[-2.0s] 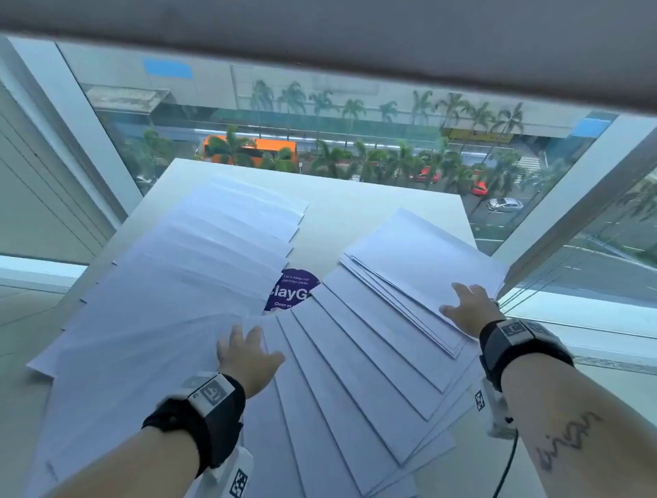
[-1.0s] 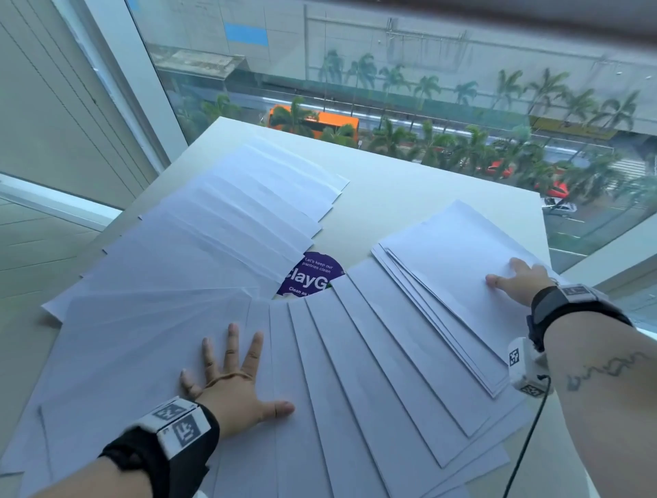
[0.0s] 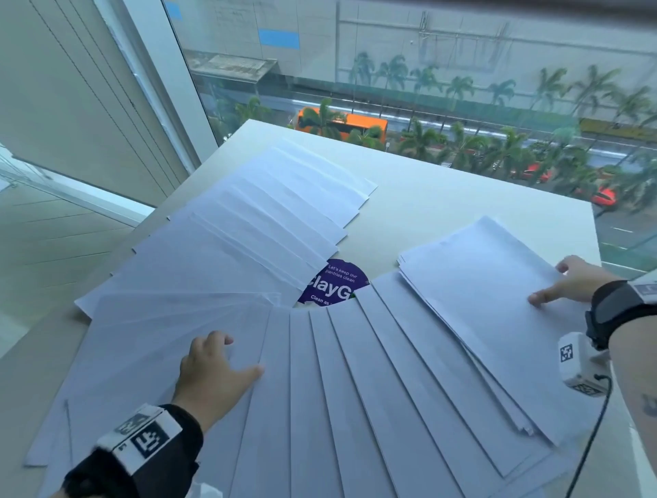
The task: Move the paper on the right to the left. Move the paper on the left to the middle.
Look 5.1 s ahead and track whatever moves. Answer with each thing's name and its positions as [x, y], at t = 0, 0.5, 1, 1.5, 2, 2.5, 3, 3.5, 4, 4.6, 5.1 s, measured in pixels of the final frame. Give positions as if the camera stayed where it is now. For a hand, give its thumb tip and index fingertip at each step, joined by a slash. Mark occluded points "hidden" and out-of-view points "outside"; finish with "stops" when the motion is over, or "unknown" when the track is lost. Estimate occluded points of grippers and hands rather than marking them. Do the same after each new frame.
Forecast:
stack of white paper sheets: [334, 354] [338, 359] [330, 375] [286, 396] [274, 392] [269, 381] [258, 367] [247, 358] [257, 348] [278, 321] [278, 321]
left hand: [263, 367]/[231, 341] [268, 369]/[262, 355] [266, 388]/[263, 353] [241, 410]/[259, 367] [217, 416]/[247, 360] [200, 319]/[217, 285] [188, 317]/[199, 275] [181, 323]/[197, 282] [194, 282]/[209, 252] [255, 216]/[266, 192] [304, 195]/[313, 162]
right hand: [521, 311]/[557, 280] [511, 295]/[527, 306] [463, 344]/[476, 330] [392, 432]/[417, 409] [353, 484]/[385, 466] outside outside [254, 484]/[268, 481] [246, 430]/[308, 403] [244, 407]/[351, 407] unknown

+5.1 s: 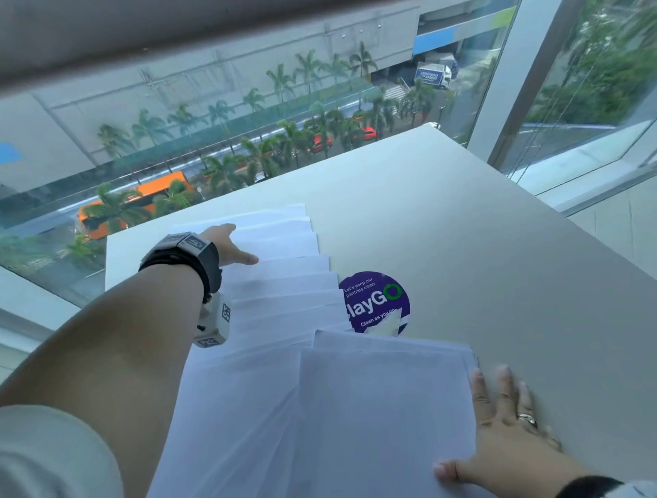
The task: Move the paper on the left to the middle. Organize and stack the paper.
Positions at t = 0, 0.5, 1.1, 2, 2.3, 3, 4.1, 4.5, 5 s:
stack of white paper sheets: [313, 385] [312, 392] [309, 420] [343, 461] [366, 458] [390, 445] [386, 451] [382, 449] [386, 441]
left hand: [254, 258]/[230, 225] [267, 225]/[243, 212] [246, 268]/[199, 255] [194, 488]/[129, 482] outside outside outside outside outside/[238, 496]

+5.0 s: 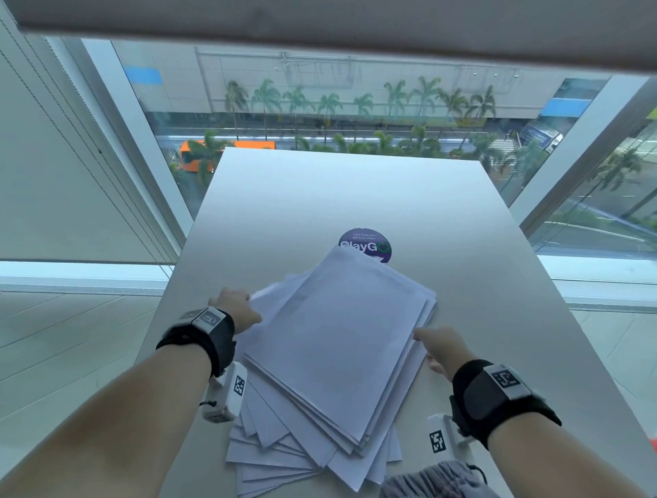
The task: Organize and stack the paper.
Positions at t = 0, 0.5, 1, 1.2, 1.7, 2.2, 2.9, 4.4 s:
stack of white paper sheets: [337, 351] [337, 357] [335, 360] [341, 366] [336, 364] [336, 367] [330, 368] [319, 356]
left hand: [258, 315]/[245, 298] [242, 342]/[230, 324] [228, 339]/[229, 347] [231, 394]/[228, 393] [270, 383]/[256, 372] [251, 377]/[234, 378] [253, 382]/[220, 383] [253, 370]/[234, 370]
right hand: [414, 337]/[424, 338] [411, 334]/[418, 333] [417, 339]/[430, 332] [415, 338]/[424, 333] [402, 333]/[402, 322] [408, 340]/[411, 341] [402, 353]/[410, 356] [367, 366]/[368, 372]

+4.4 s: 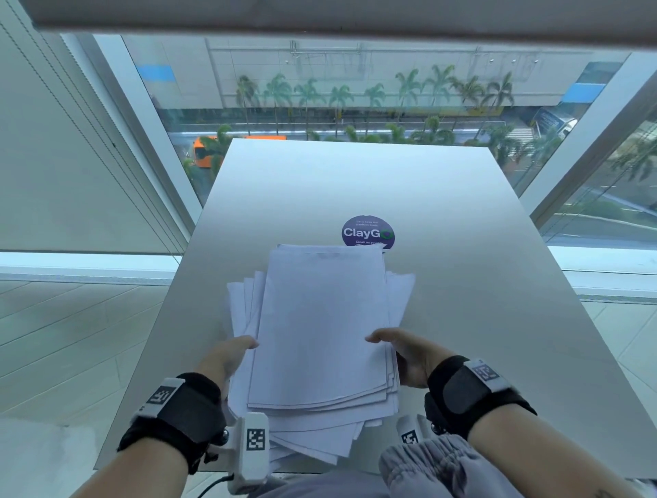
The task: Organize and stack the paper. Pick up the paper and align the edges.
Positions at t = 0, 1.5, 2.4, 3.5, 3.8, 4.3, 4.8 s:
stack of white paper sheets: [320, 337] [313, 331] [365, 336] [380, 338] stops
left hand: [257, 350]/[240, 351] [256, 366]/[250, 360] [280, 322]/[261, 306] [324, 327]/[302, 326] [328, 328]/[304, 328] [323, 322]/[313, 327] [322, 324]/[304, 325]
right hand: [366, 346]/[367, 353] [370, 351]/[371, 341] [479, 343]/[485, 347] [454, 338]/[455, 342] [451, 340]/[446, 335] [453, 326]/[460, 330] [454, 332]/[457, 333]

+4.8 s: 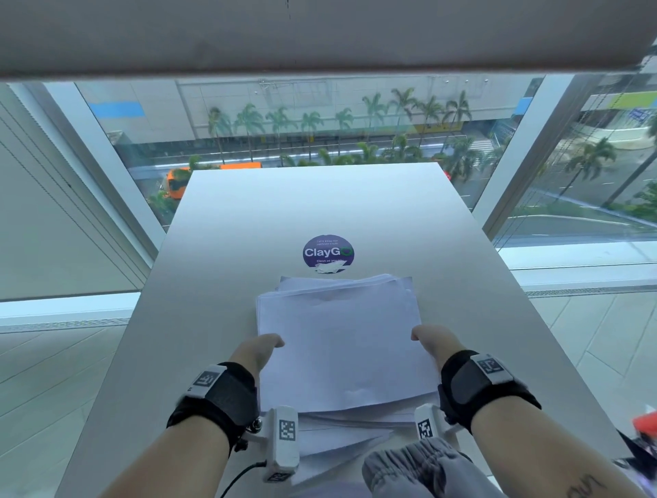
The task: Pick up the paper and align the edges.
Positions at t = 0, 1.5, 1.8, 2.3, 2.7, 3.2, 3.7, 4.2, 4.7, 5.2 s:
stack of white paper sheets: [344, 351] [351, 279] [357, 264] [353, 261] [355, 268] [362, 269] [361, 277] [359, 286] [350, 302] [351, 267]
left hand: [283, 346]/[267, 349] [286, 311]/[285, 292] [276, 301]/[277, 294] [274, 291]/[274, 287] [279, 294]/[279, 286] [289, 286]/[287, 279] [295, 293]/[290, 279] [294, 285]/[287, 273] [289, 308]/[283, 285] [284, 274]/[280, 276]
right hand: [412, 340]/[417, 341] [420, 319]/[419, 298] [419, 308]/[415, 297] [414, 301]/[415, 288] [415, 300]/[414, 288] [425, 294]/[425, 277] [424, 288]/[427, 274] [426, 282]/[430, 269] [411, 306]/[412, 287] [425, 271]/[434, 261]

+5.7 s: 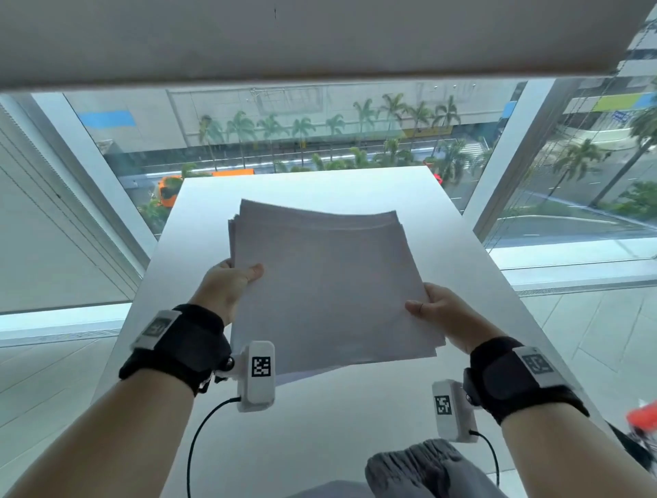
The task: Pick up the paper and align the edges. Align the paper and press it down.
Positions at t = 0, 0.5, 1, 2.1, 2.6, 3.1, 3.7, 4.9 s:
stack of white paper sheets: [328, 290] [345, 346] [344, 340] [338, 294] [338, 301] [333, 313] [326, 313] [322, 315]
left hand: [264, 266]/[262, 260] [268, 352]/[264, 346] [283, 363]/[285, 370] [274, 308]/[272, 301] [273, 304]/[269, 292] [267, 317]/[270, 303] [270, 316]/[271, 302] [279, 324]/[276, 305]
right hand: [398, 304]/[395, 295] [414, 349]/[412, 347] [415, 354]/[408, 349] [403, 300]/[400, 290] [436, 257]/[466, 205] [407, 287]/[409, 225] [405, 291]/[383, 276] [326, 284]/[265, 252]

